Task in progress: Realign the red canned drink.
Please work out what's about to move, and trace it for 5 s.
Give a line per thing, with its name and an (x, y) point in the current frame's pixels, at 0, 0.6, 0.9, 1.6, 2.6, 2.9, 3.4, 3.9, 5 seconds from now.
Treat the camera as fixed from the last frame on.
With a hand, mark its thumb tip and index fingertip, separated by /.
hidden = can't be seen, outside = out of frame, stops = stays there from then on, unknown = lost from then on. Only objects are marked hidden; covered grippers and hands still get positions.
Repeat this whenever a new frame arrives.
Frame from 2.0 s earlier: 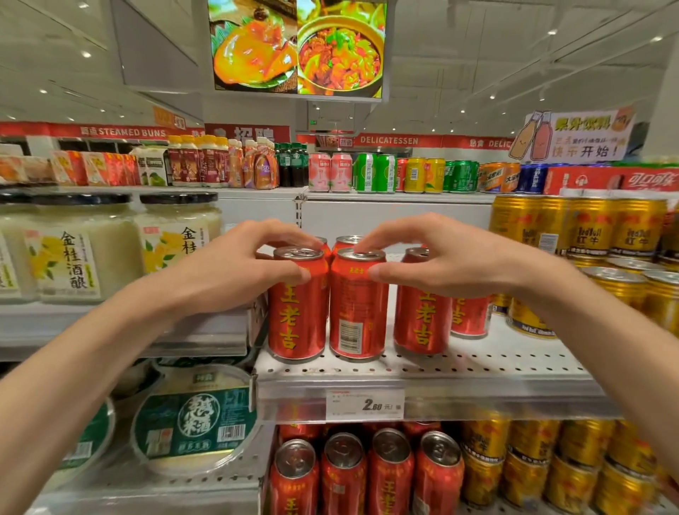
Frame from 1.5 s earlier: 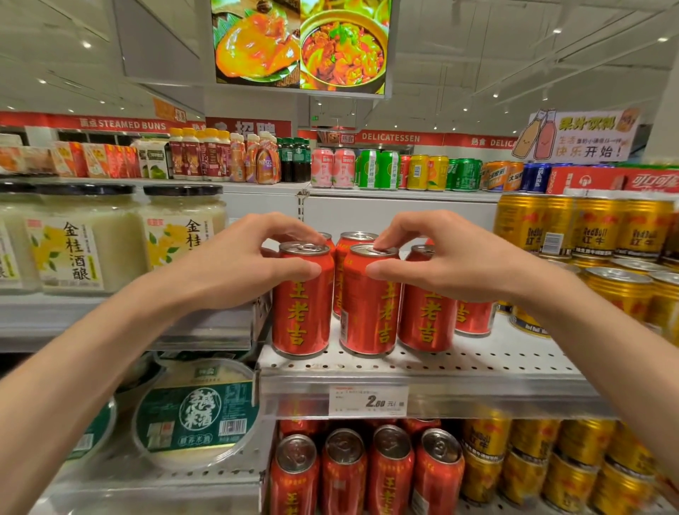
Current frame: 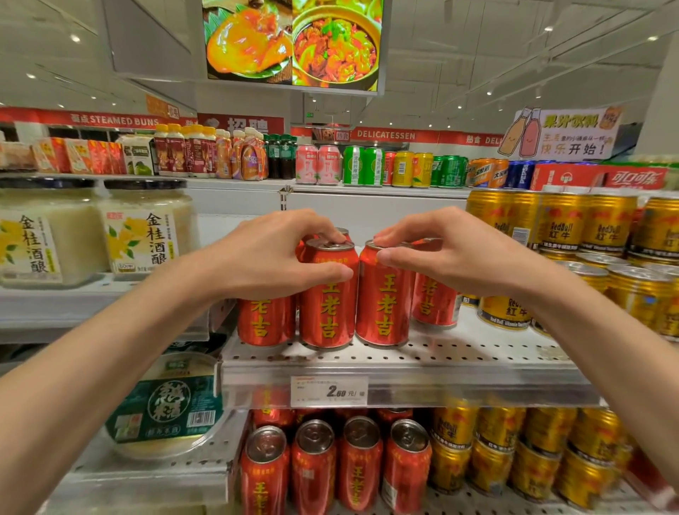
red Wanglaoji can: (436, 297) (439, 283) (439, 286) (437, 294) stops
left hand: (354, 267)/(348, 237) (409, 270)/(399, 242) (405, 270)/(397, 241) (403, 269)/(397, 239) (312, 232)/(298, 227) (291, 233)/(298, 225) (318, 230)/(307, 220) (324, 232)/(308, 236) (348, 234)/(341, 236)
right hand: (377, 252)/(371, 247) (423, 249)/(426, 241) (433, 247)/(425, 236) (441, 255)/(416, 241) (371, 258)/(366, 248) (371, 256)/(365, 247) (371, 250)/(361, 245) (324, 227)/(328, 230) (396, 236)/(398, 228)

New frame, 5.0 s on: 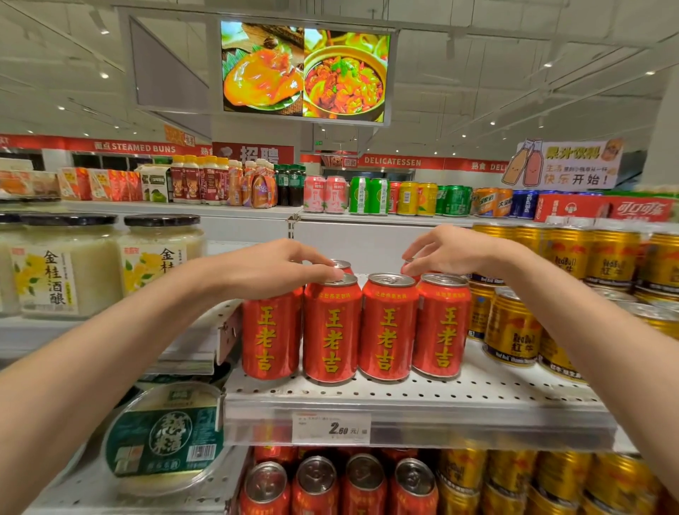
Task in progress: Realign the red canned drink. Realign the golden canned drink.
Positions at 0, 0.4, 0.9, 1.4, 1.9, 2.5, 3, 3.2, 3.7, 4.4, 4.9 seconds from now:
red Wanglaoji can: (422, 276) (382, 271) stops
gold Red Bull can: hidden hidden hidden hidden hidden (479, 314) (479, 314) (479, 314) (479, 314) (479, 314) (492, 332)
gold Red Bull can: (515, 326) (515, 326) (515, 326) (515, 326) (515, 326) (515, 326) (515, 326) (515, 326) (515, 326) (515, 326) (541, 336)
left hand: (351, 269)/(345, 270) (344, 269)/(342, 270) (345, 264)/(337, 267) (353, 324)/(343, 265) (353, 324)/(336, 267) (289, 501)/(291, 452) outside outside outside/(612, 479) (557, 339)/(520, 278) (565, 343)/(524, 290)
right hand: (399, 268)/(402, 260) (365, 263)/(366, 256) (380, 234)/(377, 237) (411, 312)/(398, 275) (419, 305)/(414, 257) (444, 505)/(443, 467) outside outside outside (627, 311)/(600, 302) (607, 332)/(583, 308)

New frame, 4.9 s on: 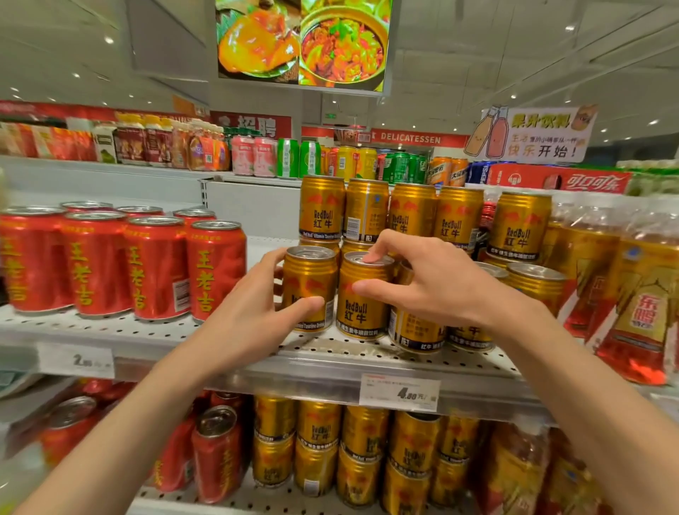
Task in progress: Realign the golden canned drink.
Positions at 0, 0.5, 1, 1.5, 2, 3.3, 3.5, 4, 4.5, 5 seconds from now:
gold Red Bull can: (364, 295) (371, 239) (333, 208) (310, 219) stops
gold Red Bull can: (418, 319) (418, 319) (418, 319) (418, 319) (424, 304) (361, 294) (360, 296) (360, 297) (369, 301) (367, 305)
gold Red Bull can: (395, 307) (395, 307) (395, 307) (395, 307) (395, 307) (395, 307) (395, 307) (395, 307) (429, 290) (419, 302)
left hand: (325, 294)/(307, 240) (304, 302)/(280, 244) (303, 299)/(267, 234) (308, 295)/(272, 232) (315, 299)/(285, 233) (310, 301)/(297, 245) (313, 302)/(296, 245) (300, 295)/(269, 248) (378, 298)/(386, 260) (381, 296)/(387, 253)
right hand: (353, 283)/(365, 262) (356, 219)/(368, 196) (317, 175)/(332, 164) (302, 194)/(312, 177) (395, 295)/(396, 251) (352, 279)/(362, 257) (344, 280)/(365, 258) (422, 245)/(423, 232) (403, 269)/(420, 252) (421, 286)/(406, 263)

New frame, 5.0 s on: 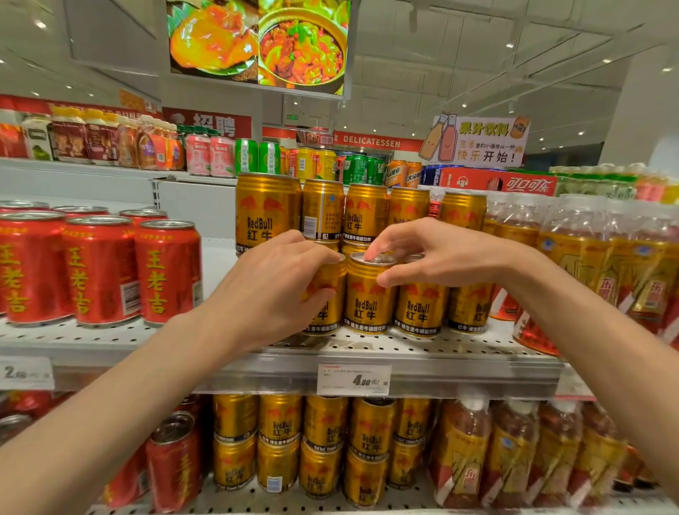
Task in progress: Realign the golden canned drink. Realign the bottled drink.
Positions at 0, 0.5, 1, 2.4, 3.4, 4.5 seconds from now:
left hand: (336, 289)/(341, 249) (345, 289)/(343, 249) (397, 286)/(383, 252) (451, 296)/(430, 247) (397, 287)/(385, 249) (481, 459)/(481, 439)
right hand: (373, 279)/(360, 259) (393, 273)/(373, 244) (420, 284)/(406, 260) (470, 290)/(445, 250) (440, 278)/(443, 233) (604, 475)/(594, 461)

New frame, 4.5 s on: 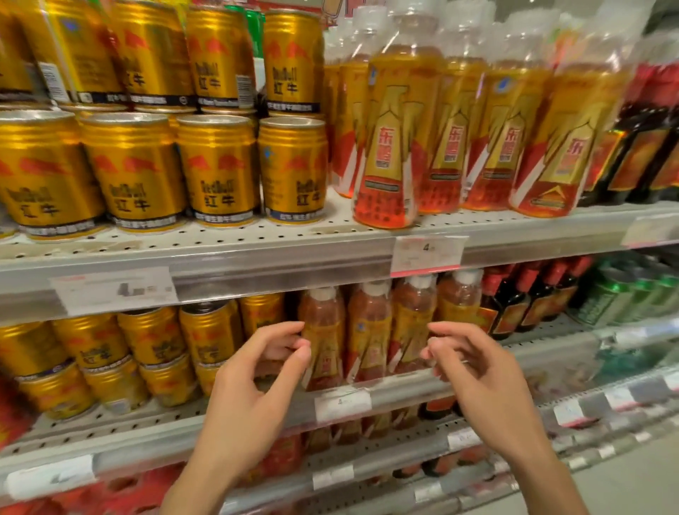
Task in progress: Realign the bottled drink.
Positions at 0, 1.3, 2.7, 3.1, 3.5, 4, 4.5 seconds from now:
amber energy drink bottle: (395, 127) (399, 133) (396, 126) (400, 122) (401, 121) (401, 120) (419, 116)
amber energy drink bottle: (452, 122) (452, 122) (469, 118) (472, 115) (443, 106) (442, 105) (478, 90)
left hand: (306, 349)/(308, 330) (471, 105)/outside (444, 113)/outside (438, 113)/outside (431, 113)/outside (428, 114)/outside (455, 108)/outside
right hand: (436, 340)/(429, 329) (472, 68)/outside (469, 75)/outside (454, 113)/outside (430, 108)/outside (418, 102)/(423, 11) (506, 92)/outside

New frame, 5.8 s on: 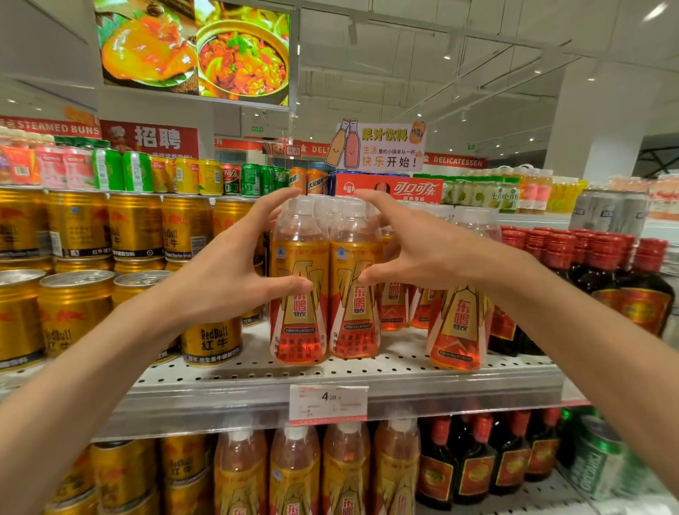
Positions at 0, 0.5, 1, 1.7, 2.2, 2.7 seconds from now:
amber energy drink bottle: (299, 285) (304, 304) (304, 304) (307, 281) (300, 283) (301, 283)
amber energy drink bottle: (463, 295) (463, 295) (442, 287) (410, 282) stops
left hand: (316, 284)/(303, 178) (371, 273)/(361, 179) (377, 276)/(370, 195) (350, 304)/(275, 225) (325, 304)/(288, 254) (328, 304)/(262, 246)
right hand: (356, 281)/(352, 186) (431, 234)/(440, 168) (431, 247)/(431, 194) (405, 302)/(435, 269) stops

